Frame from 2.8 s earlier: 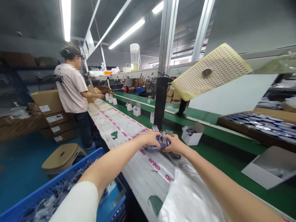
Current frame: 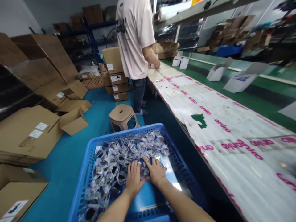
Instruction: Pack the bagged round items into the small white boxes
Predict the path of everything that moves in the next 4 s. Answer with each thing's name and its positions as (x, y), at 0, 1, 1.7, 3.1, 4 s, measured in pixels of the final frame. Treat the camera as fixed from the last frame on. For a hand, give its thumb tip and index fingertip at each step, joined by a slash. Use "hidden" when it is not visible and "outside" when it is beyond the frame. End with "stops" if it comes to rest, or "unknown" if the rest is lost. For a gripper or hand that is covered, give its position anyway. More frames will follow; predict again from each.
bunch of bagged blue round items: (142, 165) (149, 172) (146, 173) (154, 163) outside
left hand: (140, 177)/(139, 164) (146, 188)/(145, 173) (138, 190)/(145, 174) (148, 160)/(143, 151) outside
right hand: (148, 180)/(142, 157) (161, 176)/(159, 161) (155, 173)/(147, 164) (156, 179)/(155, 153) outside

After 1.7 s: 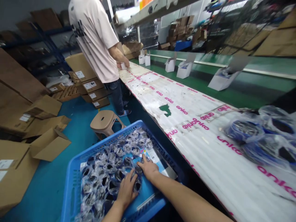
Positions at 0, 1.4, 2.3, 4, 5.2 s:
bunch of bagged blue round items: (137, 173) (138, 161) outside outside outside
left hand: (134, 192)/(137, 174) (134, 161)/(128, 153) (250, 141)/(236, 119) unknown
right hand: (145, 169)/(137, 163) (143, 175)/(138, 151) (290, 199)/outside outside outside

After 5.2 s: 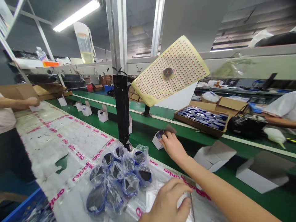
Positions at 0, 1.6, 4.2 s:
bagged blue round item: (160, 135) (143, 126) (143, 126)
left hand: (187, 203)/(194, 192) (187, 194)/(185, 192) unknown
right hand: (161, 138)/(163, 136) (158, 174)/(154, 150) (203, 144)/(201, 129)

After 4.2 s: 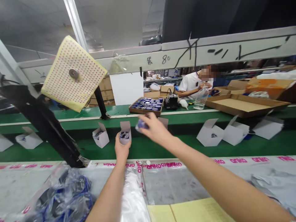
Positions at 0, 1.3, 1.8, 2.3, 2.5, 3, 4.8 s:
bagged blue round item: (142, 125) (145, 144) (144, 134) stops
bagged blue round item: hidden hidden (75, 194) (143, 138) (201, 115) (190, 129) (179, 132)
small white box: (163, 124) (145, 137) (146, 139) (133, 135) (128, 133) stops
right hand: (140, 130)/(137, 119) (148, 142)/(149, 141) outside/(62, 216) (143, 143)/(142, 131) (198, 116)/(198, 111) (196, 134)/(196, 129) (160, 134)/(150, 125)

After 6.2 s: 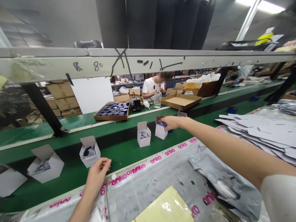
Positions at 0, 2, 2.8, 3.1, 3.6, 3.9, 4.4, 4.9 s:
bagged blue round item: (162, 124) (153, 133) stops
stack of clear plastic bags: (95, 220) (95, 220) outside outside outside stops
yellow sticker sheet: (166, 209) (166, 209) (166, 209) (151, 221) outside stops
left hand: (112, 160)/(110, 163) (69, 154)/(70, 160) outside outside unknown

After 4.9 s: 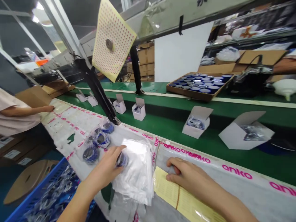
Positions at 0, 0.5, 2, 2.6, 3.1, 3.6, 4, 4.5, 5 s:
yellow sticker sheet: (185, 200) (207, 211) (201, 201) (200, 202) (203, 202) (203, 205) stops
blue round item with black top: (275, 147) (275, 147) (275, 147) (275, 147) (275, 147) (275, 147) (229, 128) (219, 191) (213, 193)
left hand: (119, 165)/(125, 147) (173, 193)/(180, 178) (244, 196)/(247, 194) (244, 197)/(245, 199) (249, 214)/(250, 201) (241, 179)/(241, 163) (247, 142)/(263, 124) (229, 199)/(265, 179) (227, 209)/(216, 166)
right hand: (171, 175)/(169, 170) (189, 190)/(184, 179) (262, 216)/(251, 206) (265, 214)/(253, 210) (274, 211)/(267, 219) outside/(288, 199) outside outside (250, 205)/(259, 184)

